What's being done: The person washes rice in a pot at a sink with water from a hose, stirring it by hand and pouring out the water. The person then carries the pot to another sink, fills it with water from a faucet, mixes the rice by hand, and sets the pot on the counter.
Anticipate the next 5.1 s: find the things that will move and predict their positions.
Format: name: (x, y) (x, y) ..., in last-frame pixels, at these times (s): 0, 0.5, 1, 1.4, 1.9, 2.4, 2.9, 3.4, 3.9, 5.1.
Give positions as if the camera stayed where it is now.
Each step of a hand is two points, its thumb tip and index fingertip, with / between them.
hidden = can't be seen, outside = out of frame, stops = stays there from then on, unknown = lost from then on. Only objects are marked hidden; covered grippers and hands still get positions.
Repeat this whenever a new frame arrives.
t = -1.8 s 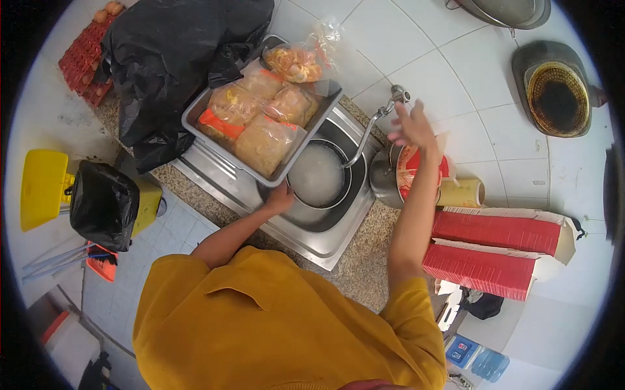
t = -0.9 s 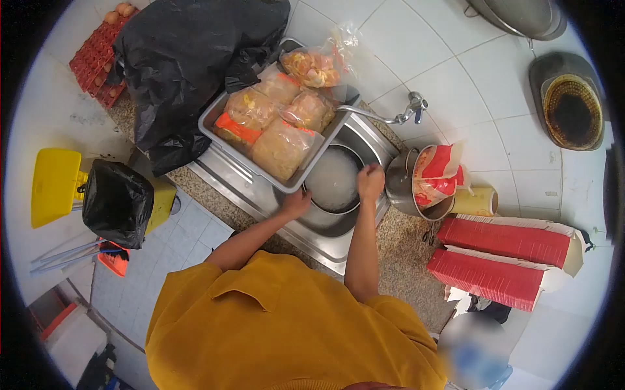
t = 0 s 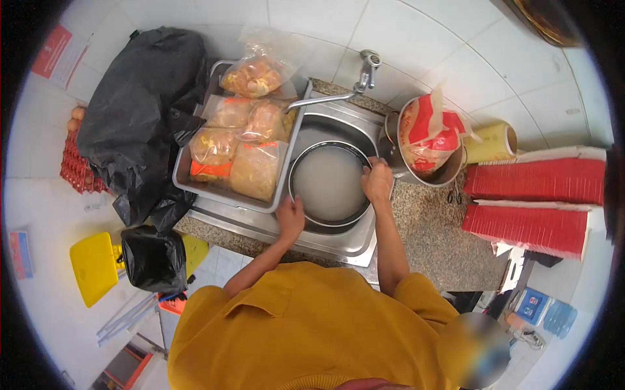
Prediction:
round metal rice pot: (332, 184) (363, 231) (415, 251) (429, 250) stops
left hand: (298, 196)/(296, 204) (327, 239)/(321, 245) (392, 258)/(389, 257) (410, 257)/(404, 258) (405, 265)/(397, 264) (402, 260)/(394, 261) stops
right hand: (369, 169)/(372, 161) (404, 222)/(408, 215) (444, 244)/(446, 238) (455, 243)/(456, 237) (433, 240)/(441, 227) (409, 226)/(421, 212) (404, 251)/(405, 235) (416, 269)/(409, 263) (427, 249)/(422, 242) (407, 265)/(404, 255)

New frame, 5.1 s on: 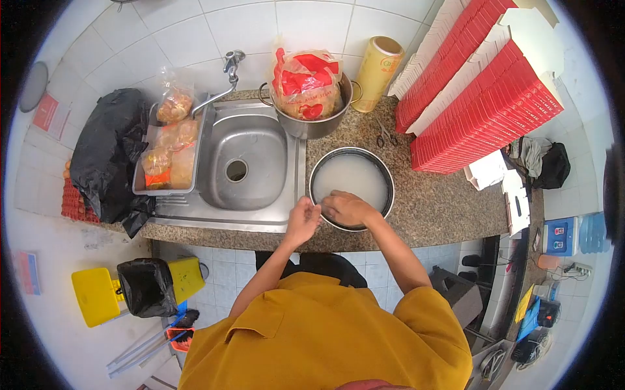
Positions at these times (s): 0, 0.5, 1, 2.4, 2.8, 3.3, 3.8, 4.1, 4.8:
right hand: (331, 211)/(325, 202) (371, 207)/(369, 203) (353, 173)/(353, 165) (372, 193)/(368, 187) (359, 178)/(356, 168) (350, 209)/(351, 199) (356, 212)/(356, 203) (362, 205)/(364, 197) (364, 161)/(369, 177)

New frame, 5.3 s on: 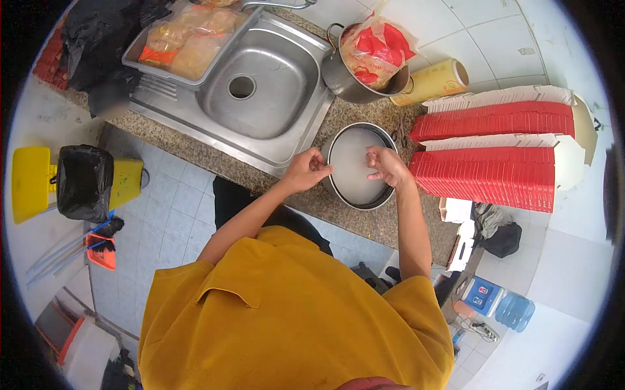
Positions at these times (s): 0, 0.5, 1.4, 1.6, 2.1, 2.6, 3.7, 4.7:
left hand: (332, 169)/(321, 164) (331, 169)/(321, 165) (336, 146)/(329, 145) (339, 143)/(333, 140) (337, 143)/(334, 140) (341, 146)/(338, 143) (336, 140)/(332, 135) (328, 110)/(332, 115)
right hand: (371, 152)/(363, 151) (382, 155)/(377, 171) (387, 213)/(384, 217) (386, 205)/(380, 208) (387, 198)/(378, 203) (377, 206)/(375, 205) (375, 207)/(375, 207) (413, 168)/(398, 160)

